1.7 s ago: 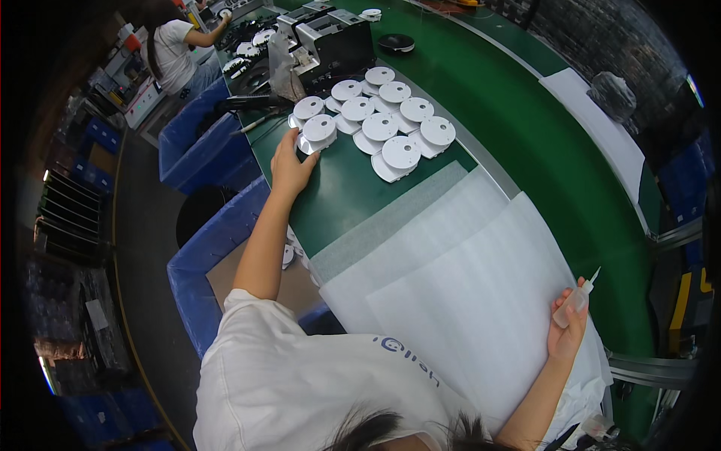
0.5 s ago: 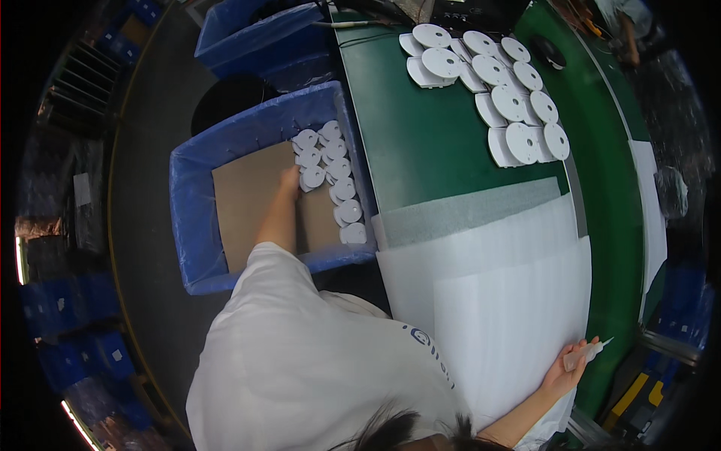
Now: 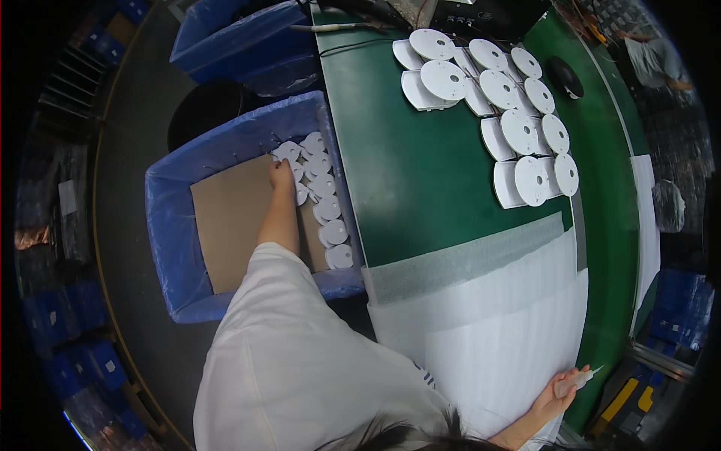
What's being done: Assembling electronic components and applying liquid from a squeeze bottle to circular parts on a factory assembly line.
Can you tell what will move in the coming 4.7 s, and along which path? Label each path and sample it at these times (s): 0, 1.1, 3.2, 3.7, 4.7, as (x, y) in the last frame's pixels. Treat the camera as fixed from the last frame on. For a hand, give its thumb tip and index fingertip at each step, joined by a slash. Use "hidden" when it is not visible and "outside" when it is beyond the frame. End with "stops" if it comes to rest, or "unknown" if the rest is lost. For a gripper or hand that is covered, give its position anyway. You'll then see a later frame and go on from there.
translucent squeeze bottle: (573, 383) (573, 381) (562, 372) (559, 373) (554, 373)
white round plastic assembly: (301, 194) (298, 212) (501, 320) (498, 367) (498, 367)
white round plastic assembly: (296, 171) (288, 189) (470, 181) (462, 190) (462, 190)
white round plastic assembly: (287, 152) (277, 172) (431, 126) (416, 120) (420, 121)
left hand: (283, 158)/(282, 162) (278, 179)/(280, 183) (436, 149)/(427, 148) (400, 136)/(398, 145) (392, 113)/(385, 112)
right hand: (573, 387)/(589, 367) (573, 385)/(587, 363) (563, 375)/(576, 352) (560, 376)/(574, 352) (555, 377)/(568, 353)

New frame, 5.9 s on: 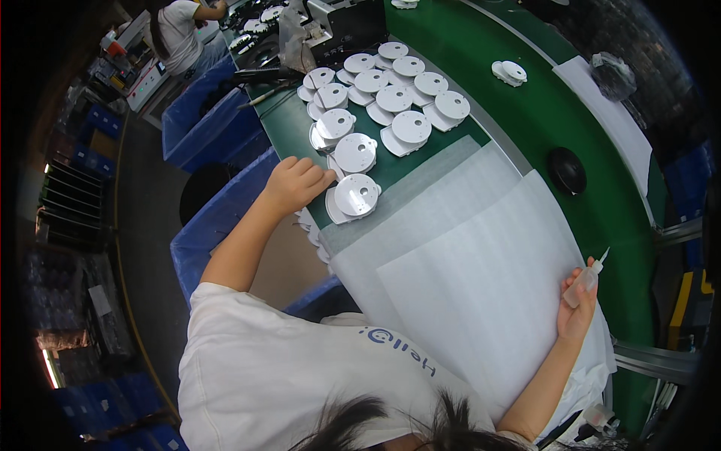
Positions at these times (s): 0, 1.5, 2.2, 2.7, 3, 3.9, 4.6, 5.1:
white round plastic assembly: (354, 154) (359, 155) (355, 150) (352, 149) (346, 151) (376, 155) (373, 152) (363, 149)
white round plastic assembly: (333, 126) (338, 121) (332, 123) (328, 127) (312, 131) (348, 124) stops
left hand: (321, 182)/(331, 174) (372, 173)/(351, 143) (372, 164)/(341, 145) (371, 162)/(340, 150) (363, 161)/(329, 144) (390, 176)/(370, 139) (387, 170)/(363, 136) (370, 162)/(343, 131)

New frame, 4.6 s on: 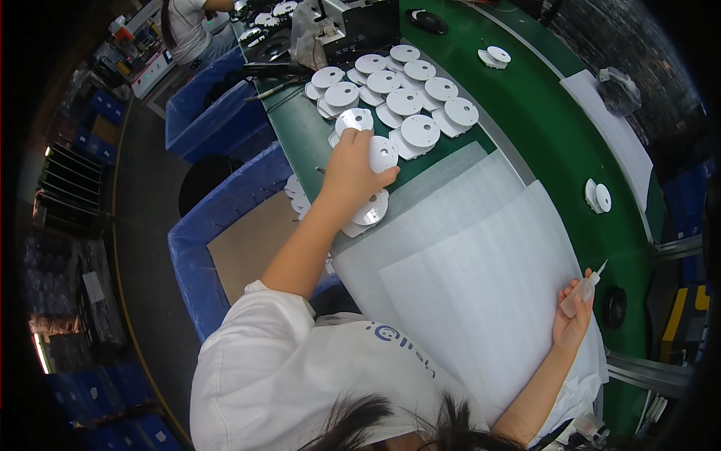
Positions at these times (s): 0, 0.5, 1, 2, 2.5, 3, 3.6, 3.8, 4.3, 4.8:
translucent squeeze bottle: (579, 295) (578, 295) (578, 294) (578, 295) (578, 293) (578, 292) (576, 281) stops
white round plastic assembly: (368, 209) (368, 209) (368, 209) (368, 209) (368, 209) (368, 209) (369, 199) (361, 196) (505, 156) (493, 137)
left hand: (393, 173)/(371, 137) (376, 164)/(350, 131) (351, 165)/(344, 143) (361, 164)/(341, 148) (342, 151)/(335, 144) (345, 213)/(331, 176) (361, 222)/(359, 179) (350, 218)/(349, 180) (487, 177)/(495, 150) (484, 157)/(483, 132)
right hand: (579, 295)/(588, 270) (578, 295)/(587, 269) (578, 295)/(587, 270) (579, 295)/(587, 269) (579, 294)/(587, 269) (574, 290)/(586, 269) (561, 283)/(576, 263) stops

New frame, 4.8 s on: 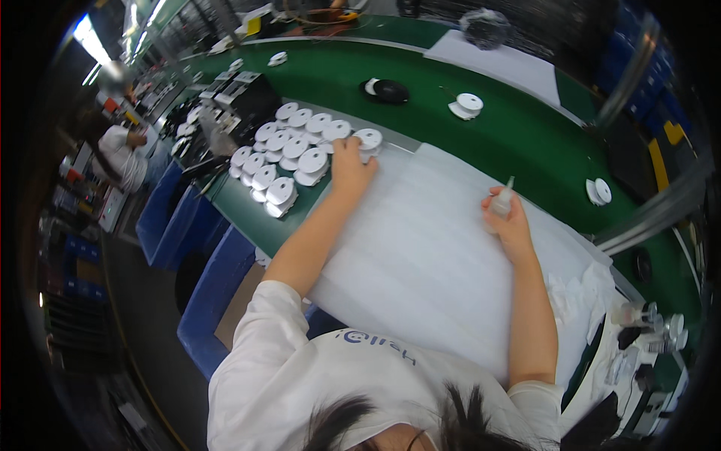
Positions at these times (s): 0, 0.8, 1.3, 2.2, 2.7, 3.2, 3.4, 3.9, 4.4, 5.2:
translucent squeeze bottle: (500, 204) (488, 216) stops
white round plastic assembly: (466, 106) (466, 106) (481, 113) (327, 176) (338, 170) (327, 173) (311, 173) stops
white round plastic assembly: (598, 192) (598, 192) (608, 203) (661, 217) hidden (421, 167) (355, 194) (289, 211) (281, 199) (281, 199)
left hand: (371, 162)/(359, 143) (470, 108)/(459, 84) (501, 128)/(482, 108) (340, 191)/(312, 167) (352, 183)/(328, 169) (351, 181)/(324, 169) (307, 193)/(286, 181) (254, 209)/(256, 198) (266, 212)/(259, 199) unknown
right hand: (485, 216)/(491, 193) (654, 273)/(661, 257) (612, 205)/(618, 200) unknown

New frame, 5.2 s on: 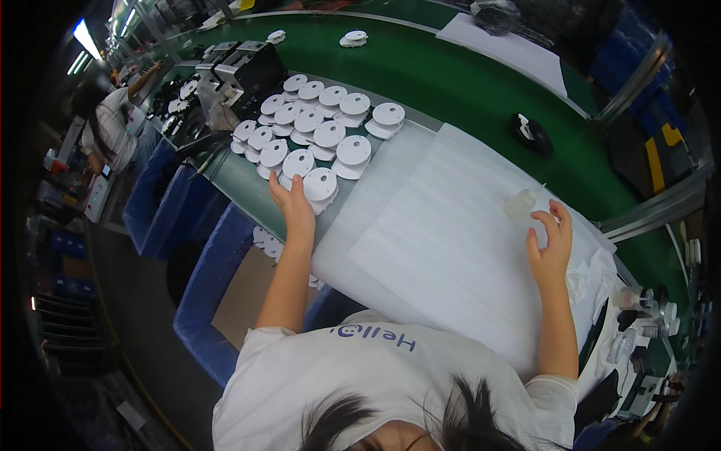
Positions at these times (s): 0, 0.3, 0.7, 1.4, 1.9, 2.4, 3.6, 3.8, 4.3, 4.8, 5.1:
translucent squeeze bottle: (520, 204) (520, 204) (523, 201) (523, 203) (546, 196) (539, 188) (590, 202) (621, 224) (654, 267) (664, 266) (661, 263)
white round assembly with red wire: (354, 39) (354, 39) (354, 39) (354, 39) (354, 39) (364, 45) (450, 49) (430, 48) (445, 74) (439, 79) (443, 83)
right hand: (535, 235)/(536, 218) (520, 231)/(519, 204) (509, 232)/(509, 205) (506, 232)/(506, 207) (506, 225)/(518, 199) (506, 216)/(517, 189) (553, 210)/(588, 194) (586, 234)/(626, 204) (632, 254)/(660, 227) (646, 253)/(656, 229) (644, 249)/(653, 228)

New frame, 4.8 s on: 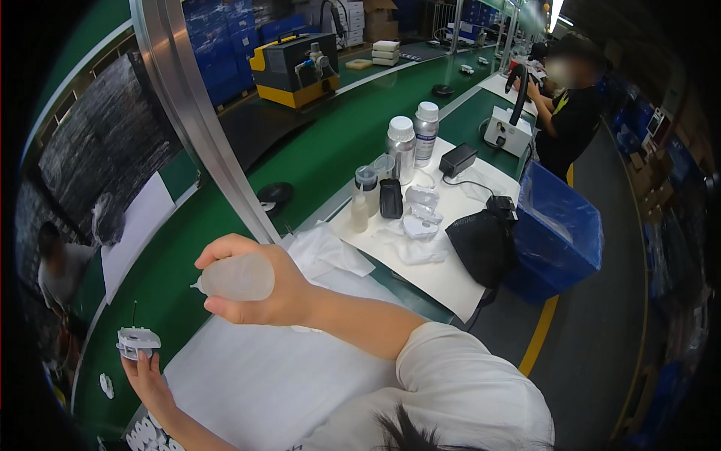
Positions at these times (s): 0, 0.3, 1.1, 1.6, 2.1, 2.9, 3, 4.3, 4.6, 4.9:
translucent squeeze bottle: (235, 277) (233, 280) (235, 281) (231, 293) (263, 355) (256, 356) (256, 357) (251, 380) (253, 384) (247, 384)
white round assembly with red wire: (137, 343) (140, 342) (142, 342) (145, 351) (203, 344) (218, 350) (219, 350) (199, 346) (203, 350) (197, 353)
left hand: (138, 355)/(127, 340) (144, 352)/(128, 339) (148, 352)/(130, 337) (165, 356)/(131, 341) (207, 355)/(205, 365) (218, 358)/(237, 374) (219, 358)/(237, 374) (210, 353)/(188, 348) (227, 362)/(180, 340) (228, 365)/(174, 340)
right hand: (213, 317)/(205, 270) (212, 317)/(207, 273) (214, 318)/(208, 277) (233, 318)/(231, 292) (274, 398)/(247, 332) (269, 380)/(230, 339) (269, 382)/(229, 340) (259, 403)/(239, 369) (260, 410)/(242, 376) (252, 405)/(237, 376)

